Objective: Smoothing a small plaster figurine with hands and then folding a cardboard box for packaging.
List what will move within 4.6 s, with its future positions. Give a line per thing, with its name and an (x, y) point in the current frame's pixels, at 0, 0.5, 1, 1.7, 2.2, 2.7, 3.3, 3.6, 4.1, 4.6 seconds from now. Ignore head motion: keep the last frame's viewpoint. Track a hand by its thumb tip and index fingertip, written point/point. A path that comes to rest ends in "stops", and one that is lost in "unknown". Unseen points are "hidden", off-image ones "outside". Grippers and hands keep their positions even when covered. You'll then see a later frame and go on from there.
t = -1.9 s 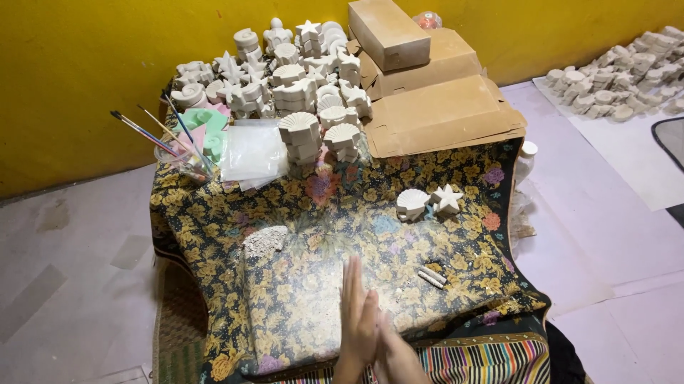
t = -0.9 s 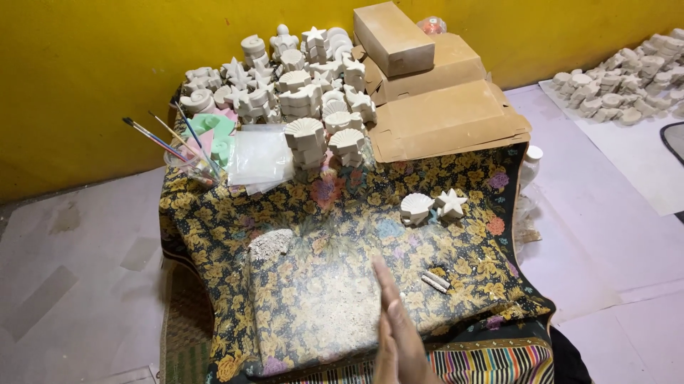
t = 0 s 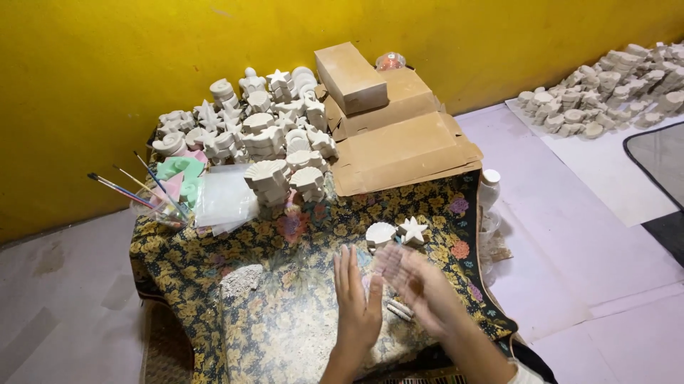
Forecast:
flattened brown cardboard box: (398, 137) (398, 137) (406, 134) (410, 128) (437, 135) (493, 158) (493, 227) (471, 264) (460, 304) (442, 314)
left hand: (375, 274)/(352, 246) (374, 224)/(363, 200) (365, 129)/(355, 102) (351, 118)/(356, 93) (349, 112)/(352, 89) (356, 117)/(357, 99) (385, 210)/(411, 221) (384, 266)/(411, 268) (368, 306)/(356, 268) (344, 308)/(333, 285)
right hand: (402, 258)/(385, 252) (417, 183)/(410, 184) (408, 172)/(414, 177) (420, 160)/(423, 158) (466, 165)/(462, 164) (530, 189)/(523, 177) (578, 234)/(560, 211) (556, 280)/(530, 234) (578, 321)/(560, 277) (544, 334)/(551, 302)

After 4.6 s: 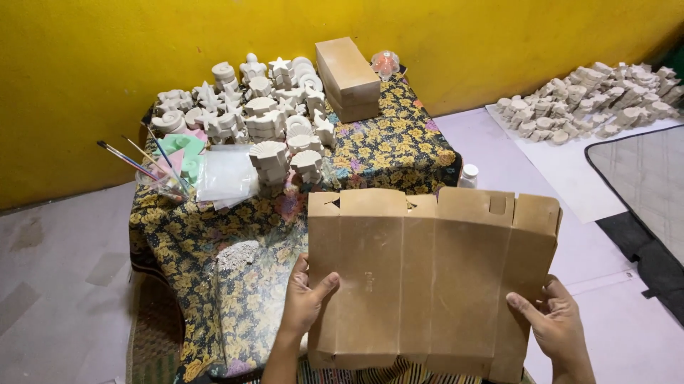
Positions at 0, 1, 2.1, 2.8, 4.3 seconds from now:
flattened brown cardboard box: (427, 283) (422, 114) (386, 102) stops
pair of small white plaster sticks: (386, 278) (386, 278) (386, 278) (386, 278) (323, 303)
left hand: (338, 278)/(328, 258) (267, 87)/(311, 73) (370, 167)/(367, 145) (364, 167)/(364, 153) (320, 305)/(317, 298)
right hand: (513, 303)/(520, 277) (469, 153)/(487, 142) (410, 144)/(422, 154) (433, 166)/(429, 163) (330, 308)/(327, 302)

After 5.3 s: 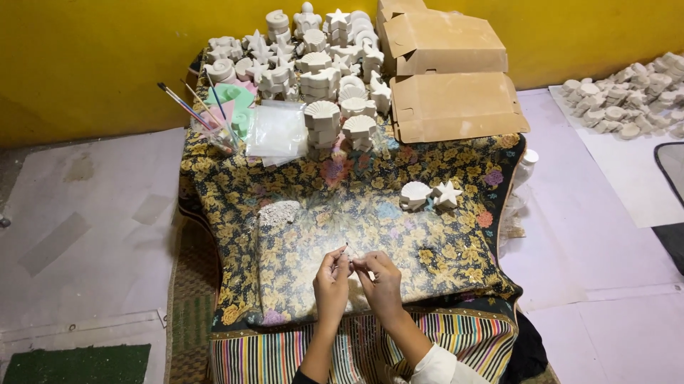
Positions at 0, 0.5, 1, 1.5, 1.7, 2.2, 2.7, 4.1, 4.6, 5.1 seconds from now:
pair of small white plaster sticks: (351, 259) (344, 258) (355, 256) (444, 217) (446, 220) stops
left hand: (343, 260)/(346, 249) (343, 257)/(341, 254) (343, 257)/(340, 253) (311, 267)/(317, 247) (304, 270)/(302, 260) (259, 300)/(248, 295) (261, 307)/(259, 305) (266, 299)/(261, 307) stops
right hand: (355, 270)/(353, 262) (350, 263)/(345, 257) (352, 267)/(353, 264) (447, 225)/(448, 210) (453, 236)/(450, 214) (384, 278)/(405, 247) (376, 256)/(398, 230) (353, 260)/(345, 247) (360, 295)/(385, 260) (374, 281)/(396, 255)

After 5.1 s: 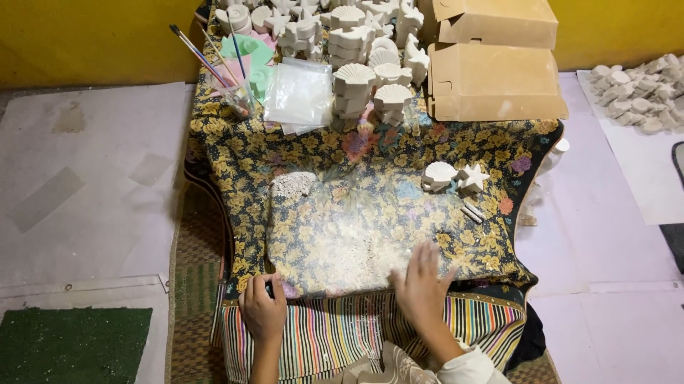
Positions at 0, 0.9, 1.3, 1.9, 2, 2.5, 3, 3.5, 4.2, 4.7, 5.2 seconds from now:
left hand: (278, 276)/(272, 281) (274, 280)/(270, 282) (277, 278)/(272, 280) (290, 278)/(278, 256) (291, 277)/(278, 256) (290, 278)/(273, 257) (289, 275)/(277, 256) (284, 273)/(273, 258) (263, 243)/(247, 232) (295, 226)/(284, 204) (302, 218)/(288, 200)
right hand: (393, 266)/(419, 241) (347, 289)/(359, 251) (322, 290)/(336, 248) (318, 256)/(337, 225) (316, 253)/(334, 223) (318, 233)/(336, 204) (313, 204)/(314, 195) (303, 202)/(305, 194) (363, 214)/(362, 193) (351, 204)/(354, 174) (374, 196)/(371, 171)

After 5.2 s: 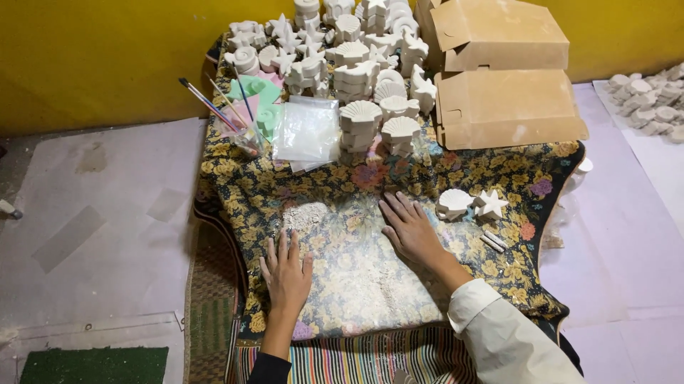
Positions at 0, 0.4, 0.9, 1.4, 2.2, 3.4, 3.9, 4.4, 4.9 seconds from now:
left hand: (310, 253)/(296, 234) (317, 255)/(302, 231) (341, 261)/(327, 238) (432, 239)/(426, 214) (450, 259)/(436, 230) (313, 329)/(287, 297) (331, 333)/(296, 291) stops
right hand: (383, 228)/(379, 202) (385, 238)/(389, 208) (451, 250)/(451, 229) (474, 214)/(492, 184) (476, 217)/(503, 187) (421, 262)/(414, 264) (308, 312)/(317, 271) (314, 272)/(326, 239) (369, 258)/(369, 254)

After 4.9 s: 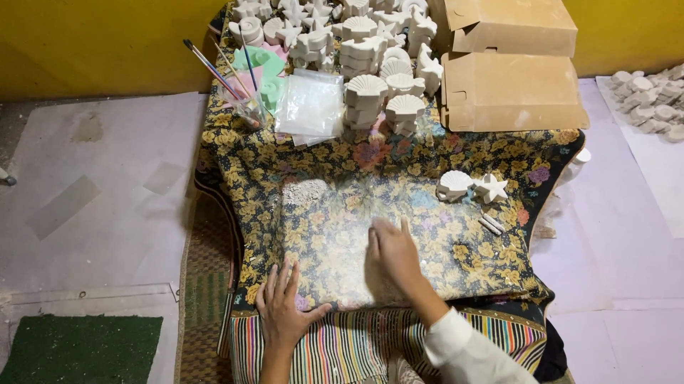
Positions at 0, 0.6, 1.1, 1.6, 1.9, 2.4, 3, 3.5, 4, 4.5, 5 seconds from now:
left hand: (332, 306)/(297, 264) (336, 309)/(297, 263) (337, 310)/(299, 262) (335, 308)/(305, 263) (345, 276)/(348, 252) (350, 290)/(336, 245) (355, 290)/(338, 247) (369, 300)/(339, 248) (369, 310)/(340, 247) (370, 310)/(349, 252) (372, 305)/(354, 254)
right hand: (372, 233)/(372, 230) (399, 259)/(393, 236) (383, 254)/(376, 230) (380, 272)/(371, 258) (353, 305)/(347, 274) (351, 291)/(348, 262) (358, 280)/(374, 251) (365, 312)/(362, 278) (395, 322)/(378, 291) (391, 293)/(382, 264) (391, 290)/(373, 267)

